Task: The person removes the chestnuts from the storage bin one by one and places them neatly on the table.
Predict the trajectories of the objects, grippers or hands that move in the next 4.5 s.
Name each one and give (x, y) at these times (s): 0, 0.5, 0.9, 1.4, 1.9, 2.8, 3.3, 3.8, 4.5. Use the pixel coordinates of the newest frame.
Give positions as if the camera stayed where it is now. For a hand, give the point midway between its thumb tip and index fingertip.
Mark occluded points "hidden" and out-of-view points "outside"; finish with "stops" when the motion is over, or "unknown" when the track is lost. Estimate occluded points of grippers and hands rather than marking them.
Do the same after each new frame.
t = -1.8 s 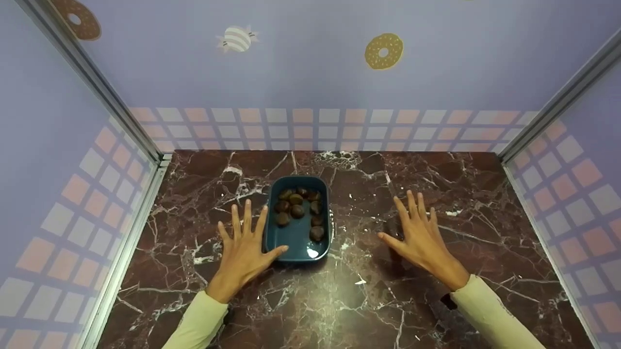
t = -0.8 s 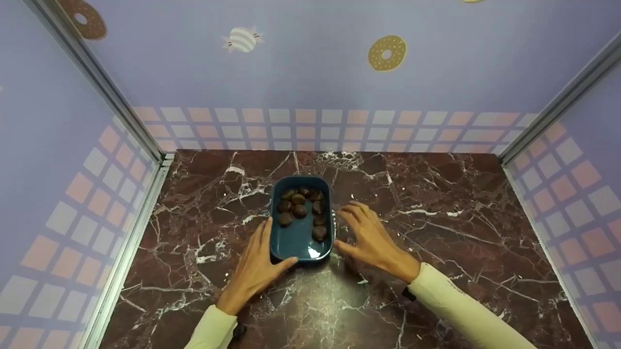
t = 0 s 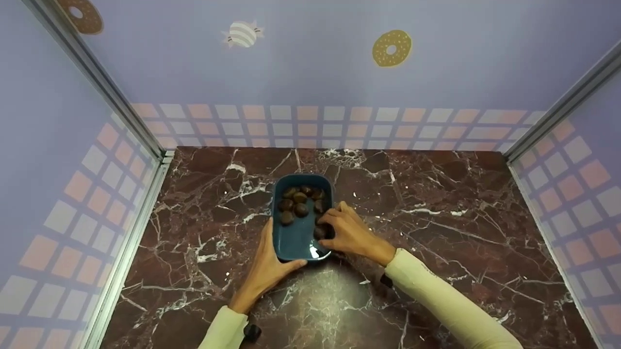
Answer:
brown chestnut: (320, 232) (320, 233) (319, 234) (328, 220) (356, 216) (365, 224) stops
right hand: (315, 228) (317, 233) (319, 236) (320, 218) (349, 212) (362, 221) (363, 220) (357, 214) (330, 215)

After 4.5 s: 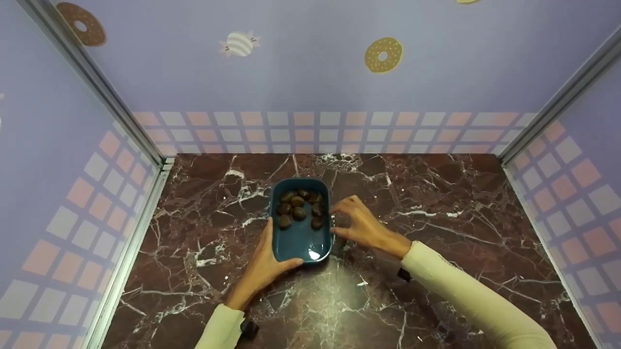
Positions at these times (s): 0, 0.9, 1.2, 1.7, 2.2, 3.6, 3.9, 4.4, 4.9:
brown chestnut: (299, 213) (299, 213) (299, 213) (297, 213) (297, 214) (325, 217) (339, 216) (361, 215) (375, 223)
right hand: (327, 218) (302, 213) (300, 212) (296, 211) (297, 213) (324, 217) (336, 215) (359, 215) (373, 221)

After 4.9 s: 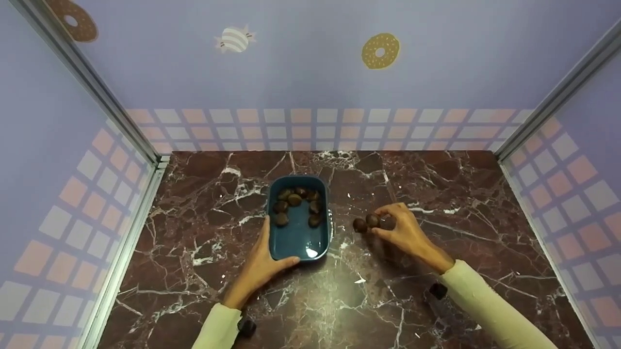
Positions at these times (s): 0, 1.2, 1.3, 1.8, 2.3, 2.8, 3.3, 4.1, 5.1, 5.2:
right hand: (370, 219) (381, 223) (380, 223) (378, 222) (360, 211) (336, 212) (316, 213) (292, 214) (279, 216) (278, 219)

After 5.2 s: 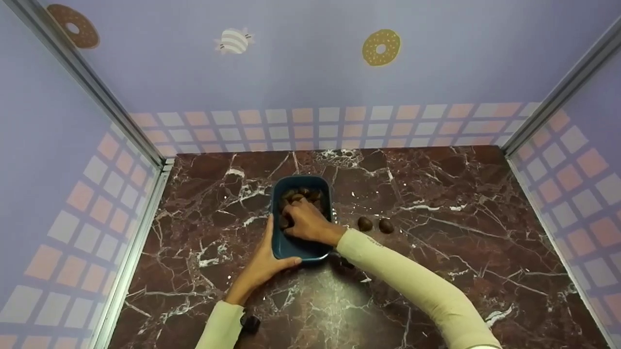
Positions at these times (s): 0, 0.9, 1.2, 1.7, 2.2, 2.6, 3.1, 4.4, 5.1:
brown chestnut: (285, 221) (303, 216) (319, 217) (346, 217) (382, 217) (398, 220) (405, 224) hidden hidden
right hand: (282, 219) (298, 214) (314, 214) (339, 214) (375, 213) (392, 216) (398, 220) (382, 207) (351, 207)

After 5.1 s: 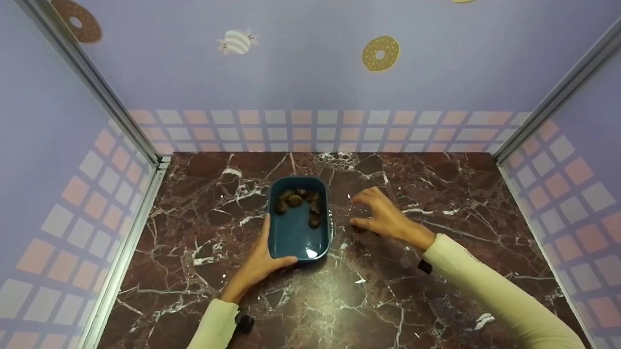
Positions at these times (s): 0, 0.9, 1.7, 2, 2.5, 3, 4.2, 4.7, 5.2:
brown chestnut: (313, 221) (313, 221) (314, 221) (313, 223) (313, 226) (320, 220) (368, 204) (367, 210) (368, 211)
right hand: (347, 209) (316, 212) (309, 220) (310, 222) (311, 227) (312, 220) (362, 203) stops

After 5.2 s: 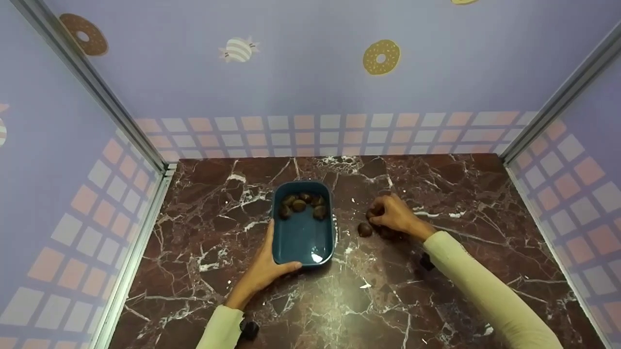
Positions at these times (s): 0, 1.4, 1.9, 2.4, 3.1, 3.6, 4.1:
right hand: (367, 212) (342, 205) (325, 209) (314, 214) (314, 212) (313, 219) (313, 220)

